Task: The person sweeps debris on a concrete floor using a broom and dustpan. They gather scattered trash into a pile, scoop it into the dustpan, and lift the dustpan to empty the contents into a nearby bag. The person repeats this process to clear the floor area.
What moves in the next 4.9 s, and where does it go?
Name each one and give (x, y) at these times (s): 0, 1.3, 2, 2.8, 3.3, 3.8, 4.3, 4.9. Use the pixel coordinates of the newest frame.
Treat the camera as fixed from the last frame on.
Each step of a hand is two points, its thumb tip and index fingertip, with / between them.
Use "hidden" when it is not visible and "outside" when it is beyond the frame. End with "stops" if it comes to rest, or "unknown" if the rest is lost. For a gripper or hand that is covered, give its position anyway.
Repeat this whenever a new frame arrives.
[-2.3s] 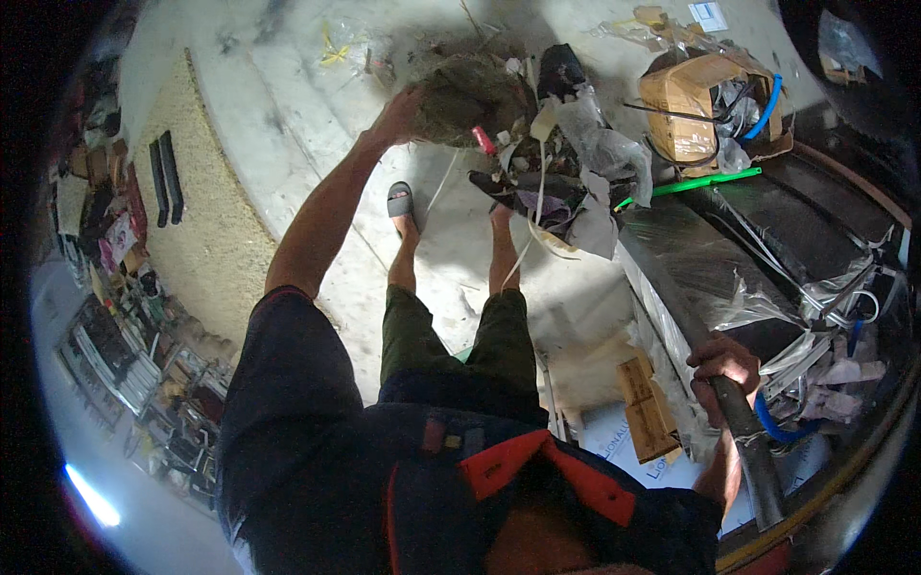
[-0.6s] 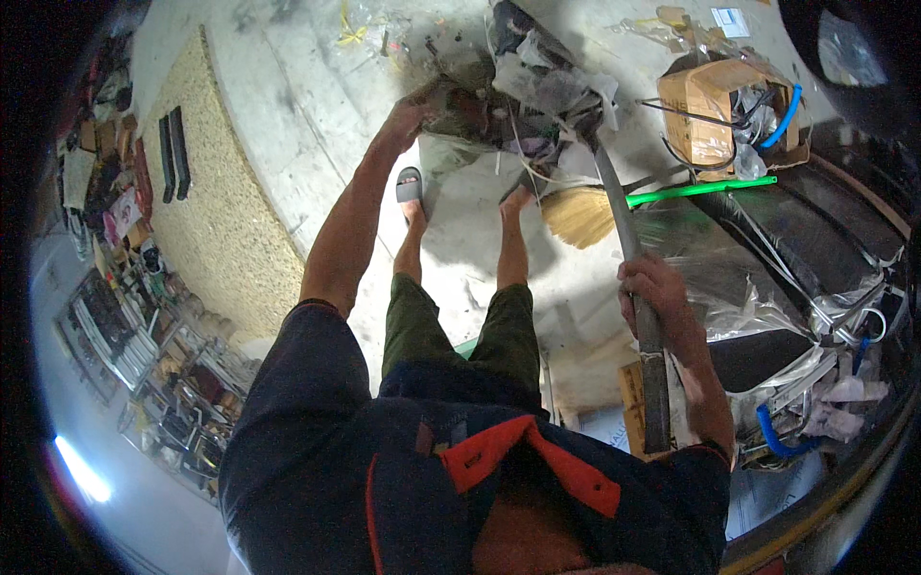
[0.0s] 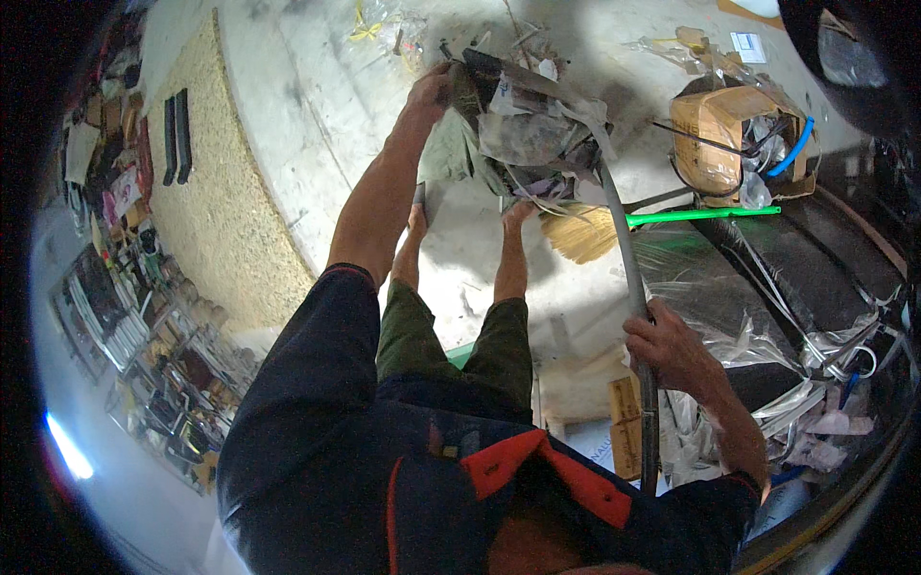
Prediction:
green woven sack: (458, 137) (406, 132) (384, 150) (386, 141) (355, 155) (381, 146) (398, 152) (386, 149)
long-handled metal dustpan: (540, 137) (484, 140) (462, 157) (484, 160) (392, 164) (523, 138) (643, 145) (639, 156)
bunch of crumpled plastic and paper scraps: (525, 122) (352, 147) (297, 169) (290, 185) (355, 164) (393, 155) (396, 167) (396, 163)
long white plastic strap: (540, 201) (403, 229) (320, 248) (309, 250) (391, 205) (436, 185) (440, 253) (424, 228)
left hand: (454, 76)/(460, 60) (423, 159)/(418, 152) (363, 141)/(362, 130) (369, 134)/(370, 127) (343, 146)/(345, 125) (318, 144)/(322, 125) (307, 159)/(306, 152) (309, 153)/(307, 151)
right hand: (637, 363)/(640, 349) (334, 288)/(323, 266) (222, 266)/(228, 263) (207, 286)/(211, 285) (182, 303)/(186, 300) (392, 29)/(427, 23) (715, 156)/(716, 160) (453, 159)/(464, 168)

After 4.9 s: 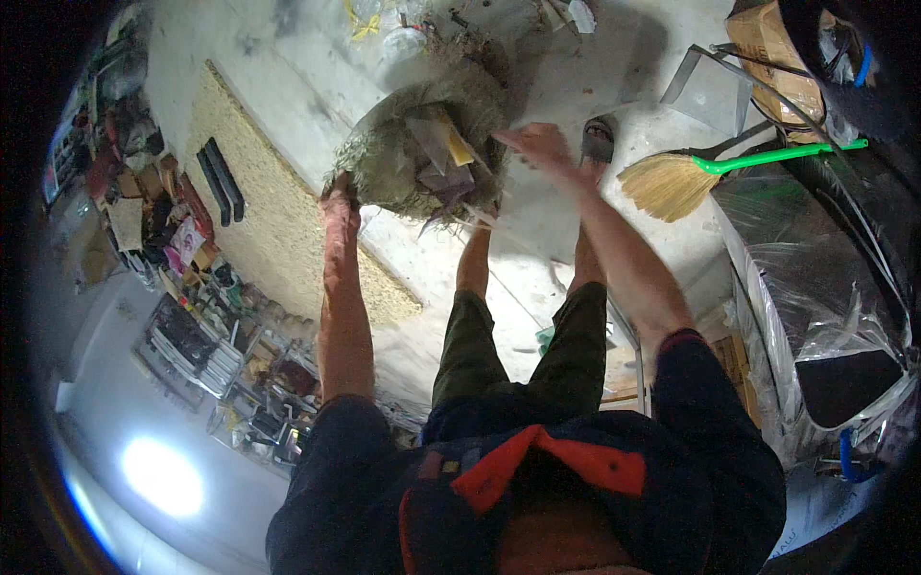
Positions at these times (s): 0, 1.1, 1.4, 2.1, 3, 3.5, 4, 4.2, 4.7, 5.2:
green woven sack: (424, 144) (427, 138) (425, 141) (417, 137) (431, 124) (418, 132) (446, 141) (464, 138) (515, 119) (516, 130)
long white plastic strap: (489, 218) (519, 164) (429, 159) (464, 178) (444, 127) (493, 146) (555, 173) (582, 186) (656, 119) hidden
left hand: (341, 171)/(339, 169) (348, 161)/(359, 156) (377, 151)/(388, 150) (347, 140)/(354, 136) (369, 135)/(382, 129) (357, 133)/(368, 130) (379, 161)/(387, 149) (377, 167)/(384, 157) (439, 175)/(438, 163) (445, 194)/(442, 180)
right hand: (499, 140)/(516, 146) (575, 217)/(593, 201) (444, 159)/(452, 160) (538, 203)/(538, 210) (412, 144)/(406, 133) (455, 139)/(453, 124) (406, 141)/(407, 114) (550, 158)/(560, 141) (657, 127)/(662, 112) (475, 146)/(478, 141)

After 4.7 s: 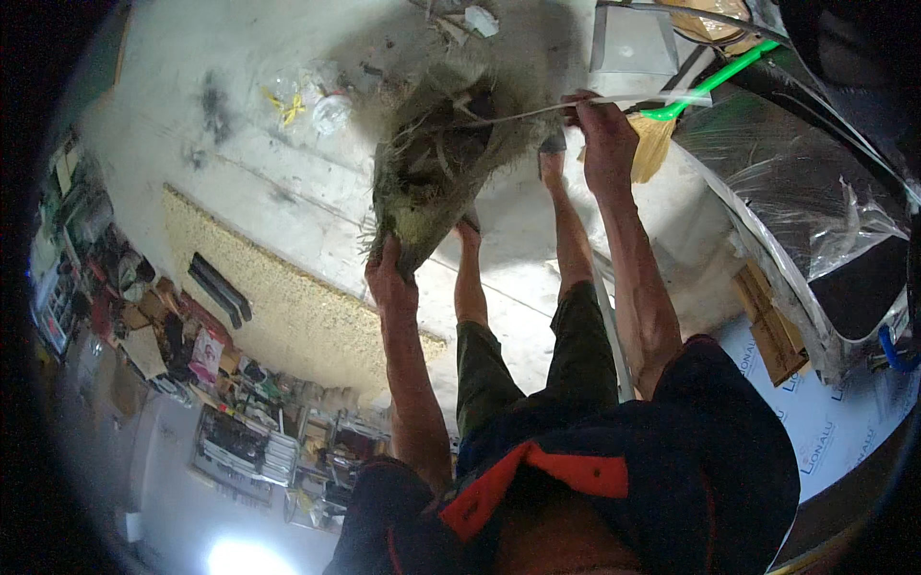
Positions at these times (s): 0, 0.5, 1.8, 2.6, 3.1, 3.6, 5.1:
green woven sack: (446, 158) (458, 167) (462, 232) (407, 270) (364, 318) (385, 313) (512, 207)
straw broom with green handle: (691, 95) (691, 95) (679, 128) (630, 73) (428, 166) (219, 244) (595, 274)
left hand: (396, 239)/(394, 226) (408, 254)/(403, 240) (417, 340)/(397, 316) (343, 374)/(352, 359) (342, 404)/(340, 390) (353, 410)/(357, 397) (471, 302)/(479, 281)
right hand: (578, 114)/(579, 95) (428, 189)/(429, 182) (702, 120)/(701, 115) (714, 216)/(726, 187) (486, 235)/(495, 214) (299, 280)/(295, 241) (592, 429)/(626, 374)

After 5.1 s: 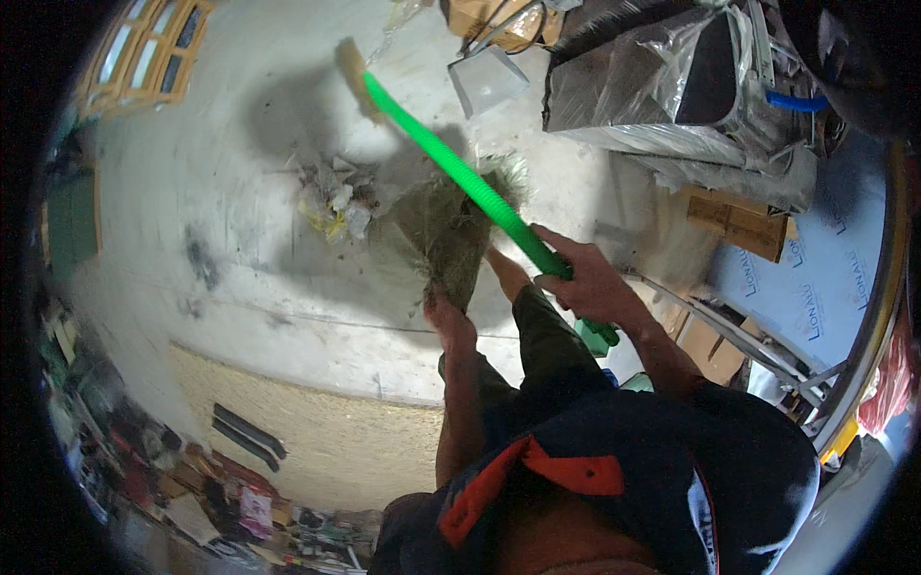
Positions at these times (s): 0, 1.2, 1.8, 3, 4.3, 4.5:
green woven sack: (449, 230) (572, 159) (560, 143) stops
long-handled metal dustpan: (488, 82) (488, 82) (467, 80) (230, 219) (319, 253) (321, 256)
straw broom with green handle: (439, 151) (546, 98) (529, 118) (362, 191) (331, 305) (327, 288)
clear plastic wrap with yellow strip: (335, 213) (335, 213) (335, 213) (335, 213) (301, 263) (294, 267)
left hand: (435, 285)/(438, 274) (548, 156)/(538, 149) (544, 9)/outside (184, 375)/(180, 372) (264, 323)/(262, 324) (264, 337)/(264, 336)
right hand: (541, 282)/(536, 229) (594, 194)/(590, 157) (599, 236)/(591, 193) (429, 235)/(417, 207) (411, 335)/(400, 307) (441, 356)/(432, 321)

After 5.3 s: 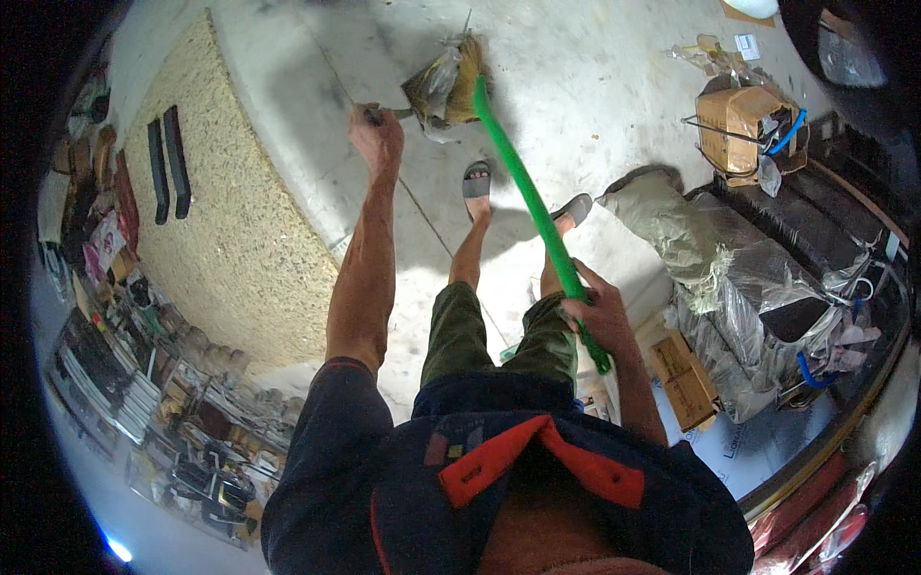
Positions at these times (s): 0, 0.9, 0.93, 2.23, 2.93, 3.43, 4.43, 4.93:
long-handled metal dustpan: (432, 98) (478, 102) (486, 101) (733, 261) (733, 270) (732, 266) (721, 332) (720, 351)
straw broom with green handle: (511, 158) (593, 182) (603, 186) (572, 286) stops
clear plastic wrap with yellow strip: (440, 86) (444, 81) (448, 78) (607, 142) (585, 143) (604, 141) (628, 219) (643, 278)
left hand: (384, 110)/(377, 109) (363, 128)/(361, 122) (363, 127)/(362, 120) (870, 201)/(848, 148) (868, 208)/(850, 173) (882, 213)/(861, 168) (723, 431)/(751, 396) (732, 247)/(733, 251)
right hand: (567, 304)/(570, 259) (630, 354)/(640, 312) (632, 359)/(643, 318) (715, 190)/(711, 188) (675, 235)/(686, 224) (645, 220)/(652, 209) (676, 354)/(680, 358) (659, 440)/(657, 440)

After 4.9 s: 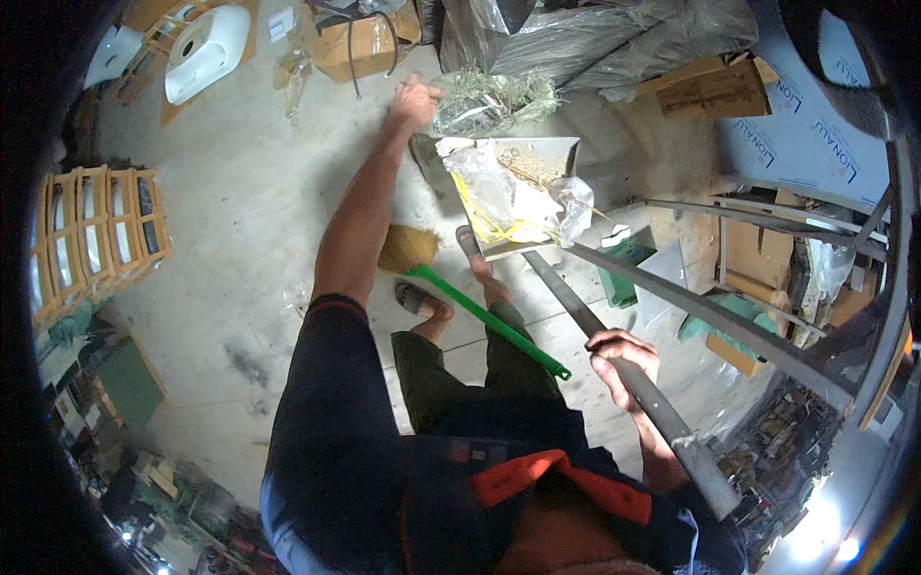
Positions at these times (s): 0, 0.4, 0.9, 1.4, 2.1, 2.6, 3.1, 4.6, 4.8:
green woven sack: (482, 112) (479, 123) (480, 110) (500, 106) (480, 126) (483, 129) (481, 127) (476, 134) (472, 137)
long-handled metal dustpan: (511, 194) (548, 163) (524, 145) (520, 145) (506, 146) (505, 150) (501, 155) (496, 158) (493, 163)
clear plastic wrap with yellow strip: (497, 198) (536, 161) (514, 145) (499, 142) (480, 139) (477, 144) (468, 149) (462, 150) (457, 152)
left hand: (430, 101)/(441, 93) (437, 110)/(431, 106) (443, 116)/(450, 83) (454, 120)/(465, 86) (440, 147)/(429, 140) (449, 147)/(443, 144) (425, 144)/(423, 144) (458, 141)/(433, 122) (462, 144)/(435, 121)
right hand: (595, 360)/(600, 358) (611, 303)/(617, 306) (601, 260)/(608, 266) (622, 205)/(628, 209) (602, 140)/(604, 147) (583, 130)/(588, 140) (597, 130)/(600, 138) (489, 75)/(504, 80) (456, 65)/(472, 68)

